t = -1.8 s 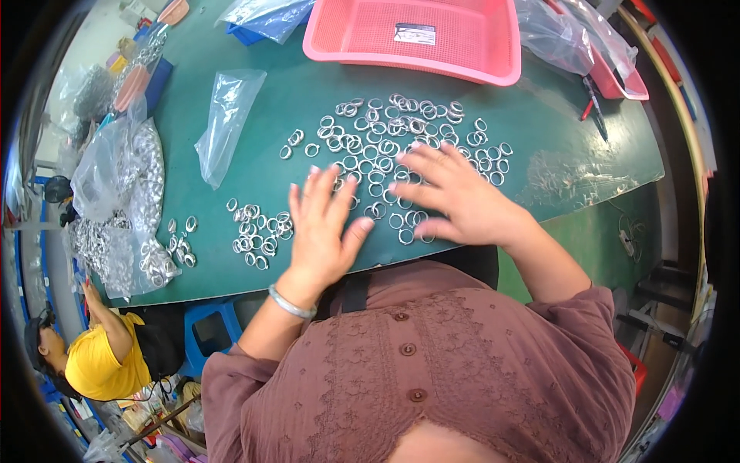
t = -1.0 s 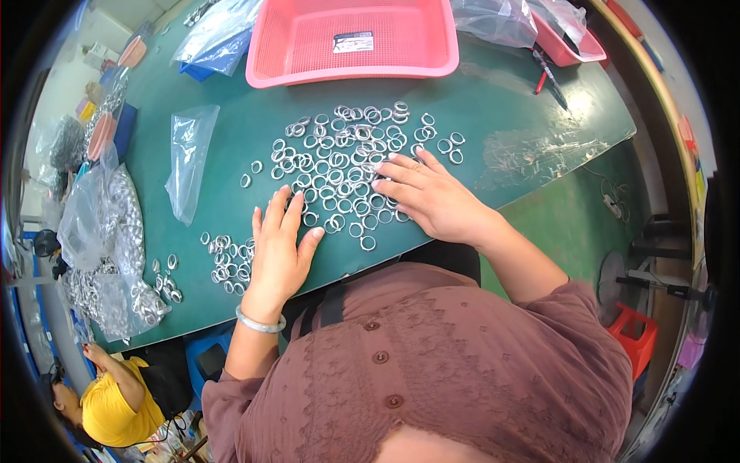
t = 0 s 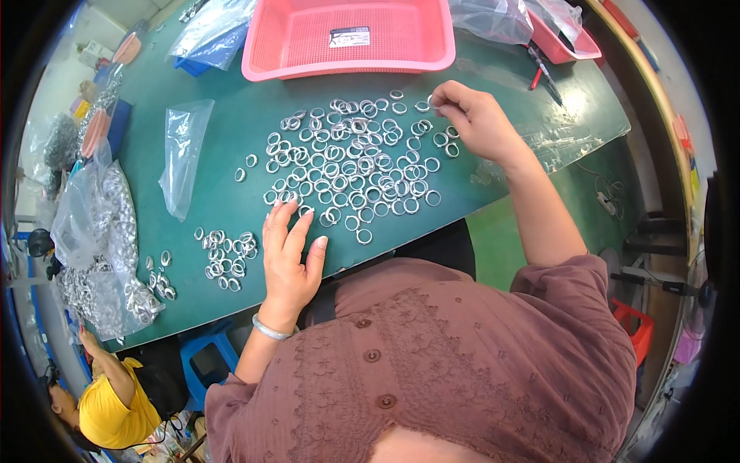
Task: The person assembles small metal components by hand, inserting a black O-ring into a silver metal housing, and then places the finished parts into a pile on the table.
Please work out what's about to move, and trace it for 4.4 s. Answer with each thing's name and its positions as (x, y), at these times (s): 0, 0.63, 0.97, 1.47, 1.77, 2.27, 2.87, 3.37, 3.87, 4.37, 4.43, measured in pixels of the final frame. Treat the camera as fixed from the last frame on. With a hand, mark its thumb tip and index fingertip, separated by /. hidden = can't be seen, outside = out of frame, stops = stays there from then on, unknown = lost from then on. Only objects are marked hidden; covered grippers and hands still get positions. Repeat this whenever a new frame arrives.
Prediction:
silver metal ring: (434, 103) (456, 170) stops
silver metal ring: (432, 198) (432, 198) (432, 198) (432, 198) (413, 205) (357, 228) (345, 222) (340, 221) stops
left hand: (317, 237)/(311, 213) (313, 237)/(308, 215) (306, 237)/(304, 216) (306, 236)/(305, 218) (306, 236)/(305, 219) (348, 240)/(353, 233) (335, 234)/(338, 223) (320, 219)/(342, 216) (319, 223)/(339, 214) (339, 235)/(336, 215) (339, 236)/(335, 215)
right hand: (442, 106)/(439, 100) (475, 162)/(466, 154) (488, 153)/(479, 143) (440, 193)/(438, 187) (420, 216)/(420, 210) (376, 240)/(371, 236) (355, 226)/(352, 219) (347, 232)/(346, 221) (353, 228)/(351, 216) (369, 220)/(364, 207) (372, 219)/(367, 206)

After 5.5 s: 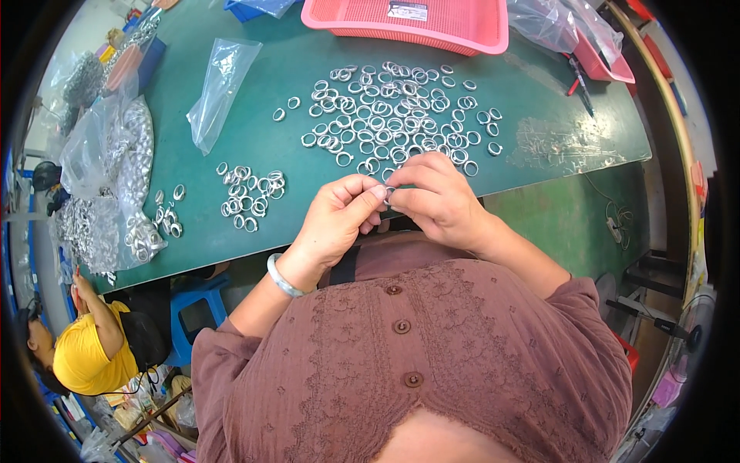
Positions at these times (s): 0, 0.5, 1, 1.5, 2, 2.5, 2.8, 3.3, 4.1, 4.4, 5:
silver metal ring: (387, 196) (383, 187) (381, 185) (386, 183) (388, 187) (366, 180) (352, 175) (348, 198) hidden hidden hidden
silver metal ring: hidden hidden hidden hidden hidden hidden hidden (397, 154) (391, 186) (388, 185) (370, 180)
left hand: (380, 187)/(387, 195) (370, 179)/(380, 190) (369, 179)/(378, 187) (368, 181)/(383, 172) (380, 185)/(385, 178) (380, 190)/(381, 165) (339, 166)/(351, 154) (347, 173)/(358, 175) (389, 201)/(389, 189) (388, 194)/(382, 177) (372, 186)/(367, 140)
right hand: (403, 203)/(397, 197) (394, 196)/(394, 179) (395, 194)/(395, 182) (400, 188)/(396, 177) (399, 192)/(394, 178) (406, 188)/(401, 168) (404, 184)/(398, 167) (396, 186)/(393, 167) (397, 190)/(393, 179) (396, 193)/(393, 178) (402, 186)/(397, 165)

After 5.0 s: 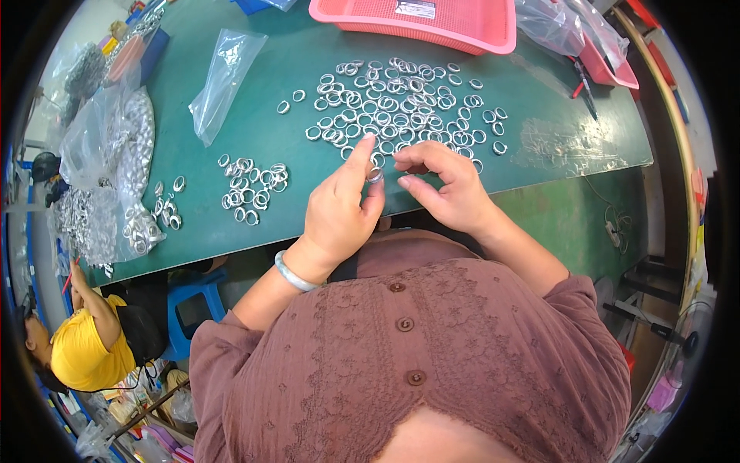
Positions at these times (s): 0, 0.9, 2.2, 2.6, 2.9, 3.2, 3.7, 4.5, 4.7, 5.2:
silver metal ring: hidden (380, 147) (381, 177) (363, 166) (349, 155) (337, 172) hidden hidden hidden hidden
silver metal ring: hidden hidden hidden hidden hidden hidden (373, 140) (384, 167) (383, 165) (389, 177)
handful of silver rings: hidden hidden hidden (347, 204) (343, 191) (334, 187) (338, 187) (345, 186) (346, 186) (351, 198)
left hand: (376, 181)/(372, 135) (363, 176)/(365, 169) (383, 186)/(384, 180) (365, 175)/(371, 159) (356, 171)/(361, 150) (331, 168)/(350, 148) (342, 168)/(351, 163) (379, 175)/(383, 168) (382, 179)/(382, 170) (386, 194)/(384, 185)
right hand: (406, 182)/(401, 161) (391, 158)/(390, 152) (393, 182)/(392, 177) (406, 172)/(401, 154) (407, 169)/(405, 154) (399, 169)/(395, 156) (384, 160)/(377, 151) (390, 166)/(382, 158) (392, 162)/(382, 152) (394, 173)/(386, 165)

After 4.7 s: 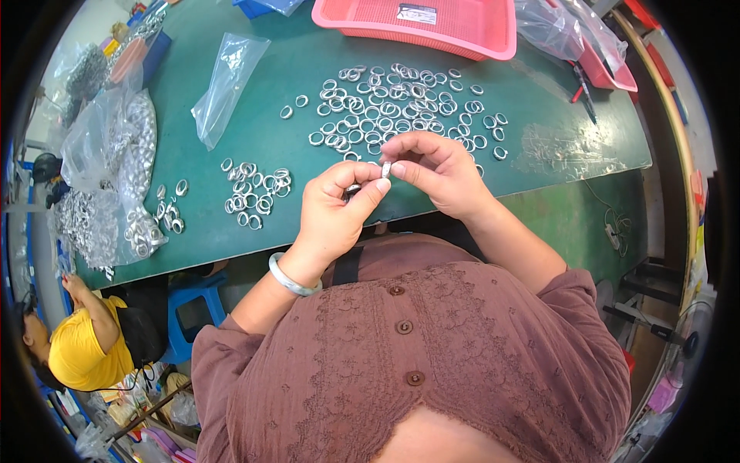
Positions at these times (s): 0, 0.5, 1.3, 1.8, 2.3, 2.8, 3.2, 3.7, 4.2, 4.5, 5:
silver metal ring: (386, 170) (392, 182) (358, 167) (344, 169) (347, 176) (361, 182) (370, 180) (368, 193) (377, 177) stops
handful of silver rings: (350, 191) (355, 203) (349, 203) (342, 203) (339, 204) (348, 213) (348, 214) (347, 215) (347, 217) hidden hidden
left hand: (385, 185)/(386, 176) (389, 199)/(388, 190) (338, 161)/(372, 173) (331, 164)/(353, 176) (336, 171)/(356, 180) (347, 177)/(368, 184) (351, 177)/(363, 184) (367, 190)/(368, 194) (362, 189)/(371, 186) (365, 184)/(374, 185) (370, 190)/(374, 186)
right hand: (395, 168)/(386, 157) (397, 178)/(390, 171) (401, 170)/(393, 149) (395, 170)/(390, 159) (392, 171)/(386, 161) (373, 188)/(367, 168) (376, 190)/(371, 175) (378, 199)/(373, 188) (383, 182)/(374, 171) (387, 180)/(375, 174) (389, 180)/(377, 161)

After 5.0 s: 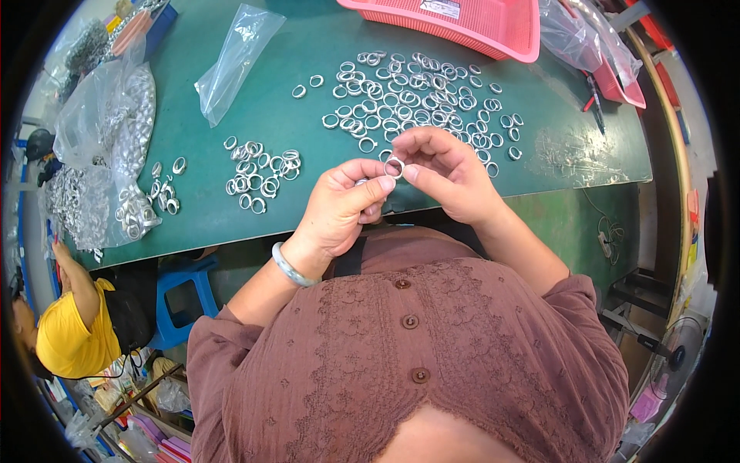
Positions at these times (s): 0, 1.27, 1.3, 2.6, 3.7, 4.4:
silver metal ring: (393, 168) (357, 180) (358, 182) hidden hidden hidden
silver metal ring: (386, 155) (390, 151) (390, 151) (397, 178) (367, 167) hidden
silver metal ring: hidden hidden hidden hidden (429, 162) (411, 168)
handful of silver rings: hidden (348, 195) (349, 196) (367, 184) (359, 189) (370, 180)
left hand: (388, 178)/(391, 175) (352, 164)/(362, 159) (355, 163)/(366, 159) (397, 181)/(400, 179) (366, 158)/(377, 158) (404, 174)/(406, 160)
right hand: (409, 170)/(397, 150) (396, 162)/(393, 147) (397, 163)/(394, 147) (406, 178)/(401, 160) (437, 169)/(436, 162) (421, 175)/(414, 171)

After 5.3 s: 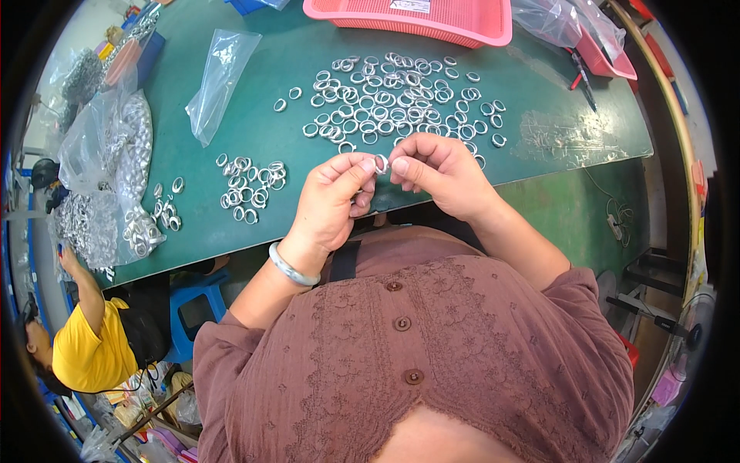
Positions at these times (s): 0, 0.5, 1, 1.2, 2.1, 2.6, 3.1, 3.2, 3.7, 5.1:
silver metal ring: (379, 163) (364, 157) (349, 168) (349, 174) hidden hidden hidden hidden hidden hidden
silver metal ring: hidden hidden hidden (415, 138) (392, 152) (386, 155) (385, 158) (386, 160) (386, 157) hidden
handful of silver rings: (348, 192) (347, 196) (345, 190) (343, 190) (364, 192) (362, 187) (360, 196) (360, 196) (364, 188) (353, 198)
left hand: (369, 161)/(377, 164) (356, 157)/(365, 164) (340, 160)/(349, 159) (339, 163)/(351, 153) (374, 160)/(381, 161) (372, 154)/(380, 161) (370, 157)/(381, 165) (370, 158)/(383, 166) (369, 147)/(384, 165) (363, 159)/(372, 158)
right hand: (395, 163)/(390, 168) (406, 153)/(403, 155) (412, 159)/(412, 151) (413, 162)/(413, 155) (400, 164)/(393, 156) (396, 165)/(396, 146) (395, 167)/(387, 146) (397, 162)/(388, 145) (395, 160)/(390, 162) (403, 155)/(403, 153)

